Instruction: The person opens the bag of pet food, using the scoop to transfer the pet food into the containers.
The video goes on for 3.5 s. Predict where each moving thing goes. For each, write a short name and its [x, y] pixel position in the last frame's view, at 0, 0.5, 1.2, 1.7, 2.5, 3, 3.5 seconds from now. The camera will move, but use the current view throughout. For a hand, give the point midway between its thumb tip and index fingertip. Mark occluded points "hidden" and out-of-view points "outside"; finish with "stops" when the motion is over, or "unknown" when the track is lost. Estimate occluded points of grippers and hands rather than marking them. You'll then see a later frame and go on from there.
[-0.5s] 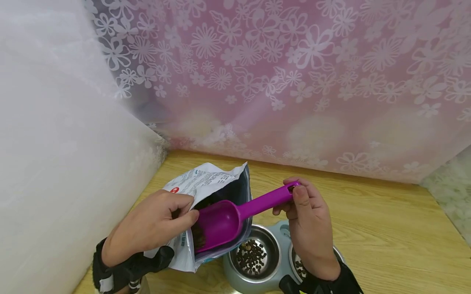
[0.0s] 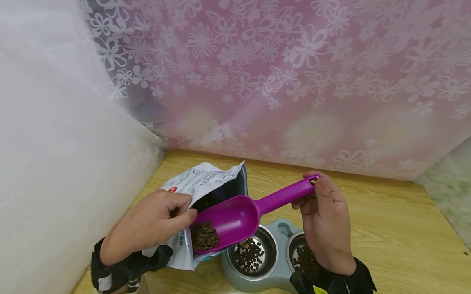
purple plastic scoop: [252, 211] [265, 208] [342, 216] [281, 244] [317, 211] [319, 214] [314, 219]
right hand: [315, 178] [333, 177] [424, 193] [317, 249] [340, 226] [334, 249] [321, 255]

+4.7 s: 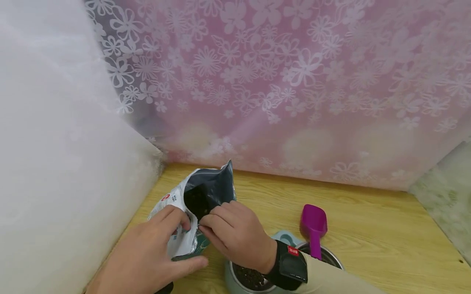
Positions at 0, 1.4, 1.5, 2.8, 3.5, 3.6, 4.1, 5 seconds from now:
teal and white pet food bag: [194, 211] [175, 222] [174, 222] [167, 223] [162, 222] [164, 221] [159, 214] [161, 209]
left hand: [201, 244] [164, 228] [162, 227] [163, 214] [144, 214] [147, 221] [128, 218] [144, 209]
right hand: [204, 227] [176, 211] [177, 209] [188, 180] [183, 155] [190, 147] [209, 141] [196, 173]

